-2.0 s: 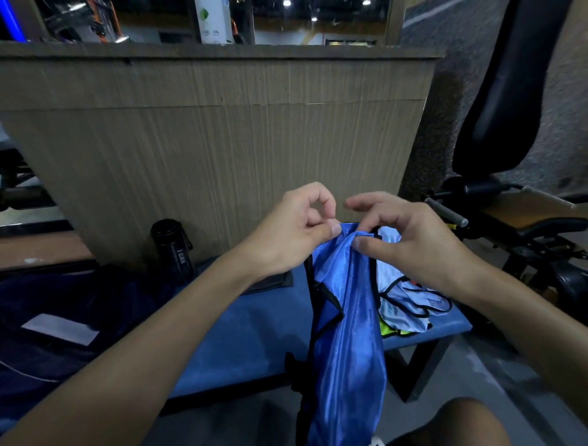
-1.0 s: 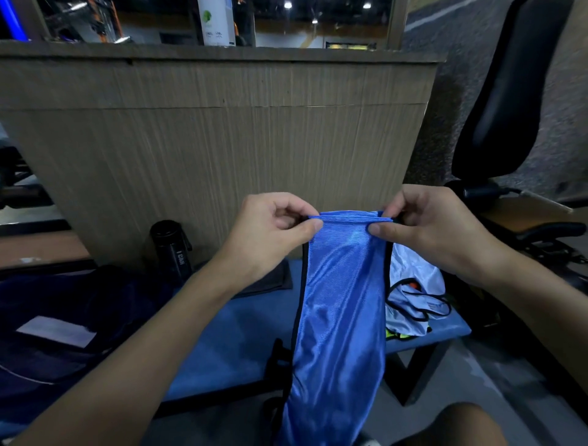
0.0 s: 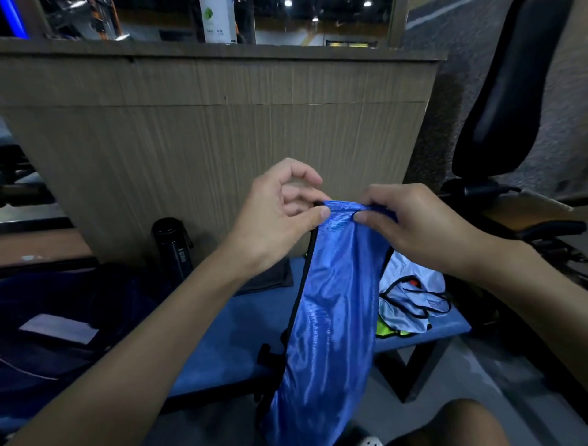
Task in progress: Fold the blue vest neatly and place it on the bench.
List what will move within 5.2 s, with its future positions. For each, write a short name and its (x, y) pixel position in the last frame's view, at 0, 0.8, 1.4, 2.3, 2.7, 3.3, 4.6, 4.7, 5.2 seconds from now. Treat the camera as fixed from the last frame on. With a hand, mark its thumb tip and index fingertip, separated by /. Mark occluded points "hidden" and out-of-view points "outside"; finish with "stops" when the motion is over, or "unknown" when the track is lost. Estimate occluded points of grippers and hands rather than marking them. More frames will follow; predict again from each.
royal blue vest with black trim: (331, 326) (338, 338) (321, 325) (315, 272) (347, 288) (337, 288) (330, 295) (330, 296) (324, 294)
left hand: (327, 214)/(320, 186) (336, 244)/(333, 266) (306, 275)/(296, 296) (325, 221)/(317, 229) (349, 243)/(343, 246) (305, 261)/(308, 265) (246, 303)/(240, 299) (252, 307)/(244, 305) (248, 297)/(247, 293)
right hand: (353, 213)/(366, 222) (352, 202)/(361, 209) (412, 186)/(416, 196) (429, 212)/(429, 224) (417, 236)/(424, 236) (366, 260)/(370, 249) (289, 314)/(281, 324) (294, 318)/(286, 330) (269, 315)/(261, 301)

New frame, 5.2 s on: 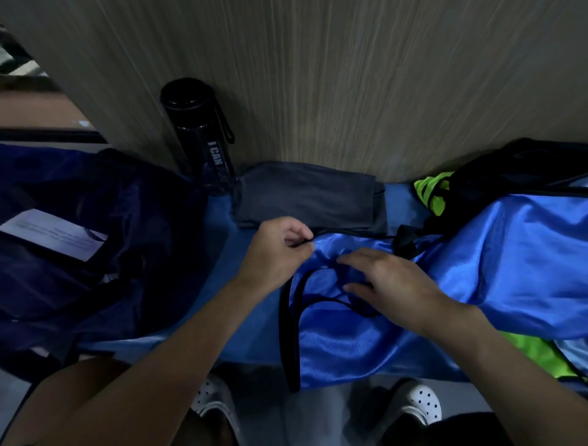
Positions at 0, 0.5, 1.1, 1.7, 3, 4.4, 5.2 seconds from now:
royal blue vest with black trim: (459, 280) (454, 281) (457, 280) (463, 282) (463, 284) (431, 271) (454, 273)
left hand: (311, 245)/(312, 240) (316, 252)/(321, 239) (339, 259)/(335, 257) (319, 249)/(325, 248) (313, 258)/(304, 259) (275, 227)/(266, 232) (306, 286)/(311, 248)
right hand: (342, 282)/(332, 253) (346, 287)/(342, 279) (346, 263)/(353, 259) (341, 315)/(353, 296) (349, 281)/(350, 278) (314, 234)/(313, 214) (385, 272)/(398, 255)

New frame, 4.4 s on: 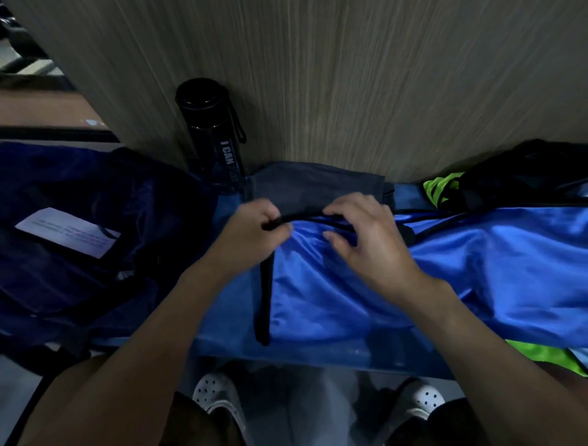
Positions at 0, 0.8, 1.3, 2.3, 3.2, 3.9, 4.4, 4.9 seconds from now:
royal blue vest with black trim: (446, 271) (467, 274) (461, 283) (424, 289) (413, 300) (415, 306) (441, 314) (479, 304)
left hand: (288, 226)/(279, 231) (318, 285)/(322, 248) (302, 286)/(309, 255) (301, 279)/(300, 263) (302, 299)/(308, 260) (374, 292)/(370, 272) outside outside
right hand: (327, 233)/(326, 213) (396, 272)/(409, 255) (389, 275)/(394, 272) (368, 280)/(370, 264) (427, 329)/(427, 287) (477, 308)/(474, 271) outside outside

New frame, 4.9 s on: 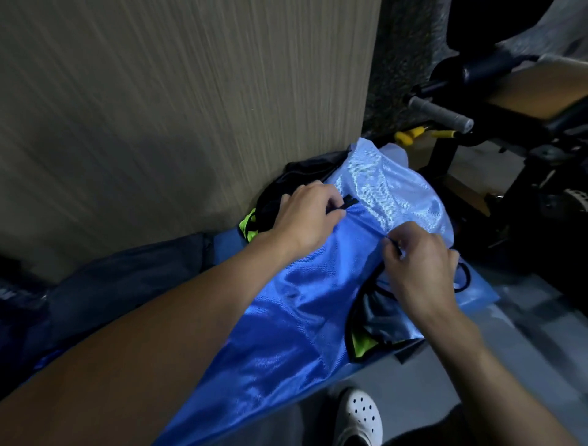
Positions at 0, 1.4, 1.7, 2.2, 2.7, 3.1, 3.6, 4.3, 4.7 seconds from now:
royal blue vest with black trim: (276, 326) (206, 361) (193, 374) (201, 366) (196, 373) (199, 373) (203, 374) (173, 393) (147, 403)
left hand: (344, 210)/(341, 209) (237, 265)/(247, 264) (211, 294)/(221, 295) (261, 260)/(253, 267) (255, 266)/(249, 274) (273, 258)/(265, 249) (286, 257)/(275, 249) outside outside
right hand: (390, 240)/(390, 246) (288, 317)/(283, 305) (298, 302)/(300, 297) (297, 318)/(313, 285) (313, 336)/(319, 327) (304, 352)/(297, 316) (309, 340)/(324, 327) (85, 359)/(84, 342) (19, 388)/(12, 363)

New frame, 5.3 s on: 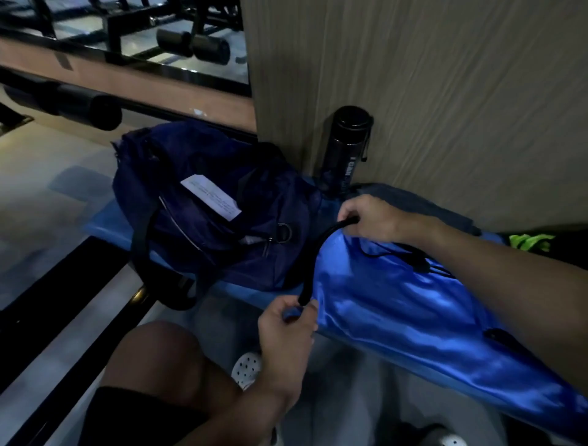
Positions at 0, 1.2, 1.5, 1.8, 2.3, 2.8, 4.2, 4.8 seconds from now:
royal blue vest with black trim: (427, 317) (480, 336) (487, 336) (485, 337) (470, 333) (464, 331) (450, 309) (414, 309)
left hand: (314, 298)/(310, 305) (478, 375)/(468, 345) (406, 324)/(392, 328) (407, 336)/(377, 357) (392, 337)/(364, 349) (466, 289)/(460, 287) (397, 245)/(418, 249) (421, 276)/(424, 240)
right hand: (344, 231)/(339, 227) (465, 307)/(464, 285) (453, 274)/(455, 249) (412, 259)/(399, 240) (396, 249)/(394, 245) (548, 340)/(551, 330) (411, 354)/(413, 333) (439, 352)/(487, 335)

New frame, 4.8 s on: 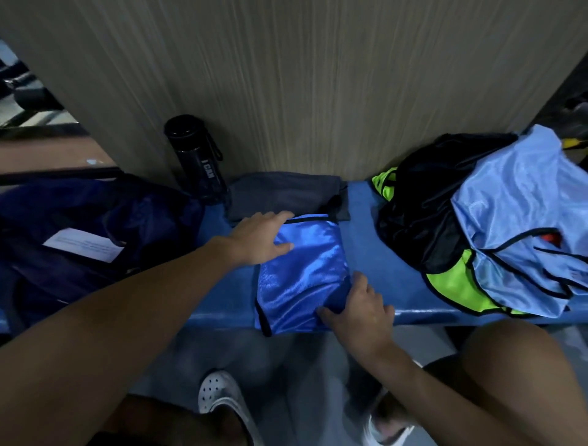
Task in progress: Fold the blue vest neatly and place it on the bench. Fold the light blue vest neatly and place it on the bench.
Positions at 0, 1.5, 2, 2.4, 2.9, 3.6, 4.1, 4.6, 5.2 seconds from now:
royal blue vest with black trim: (301, 274) (294, 291) (288, 284) (287, 285) (287, 286) (288, 187) (286, 196) (287, 199) (274, 198)
left hand: (293, 244)/(290, 212) (278, 276)/(273, 245) (263, 275)/(254, 241) (256, 276)/(245, 232) (256, 277)/(242, 247) (252, 164)/(228, 135) (272, 193)/(265, 181) (271, 193)/(257, 174) (411, 180)/(407, 170)
right hand: (318, 302)/(355, 271) (330, 264)/(335, 247) (313, 284)/(327, 265) (319, 266)/(333, 225) (321, 271)/(329, 259) (321, 178)/(341, 151) (293, 193)/(297, 176) (299, 195)/(301, 178) (483, 200)/(501, 182)

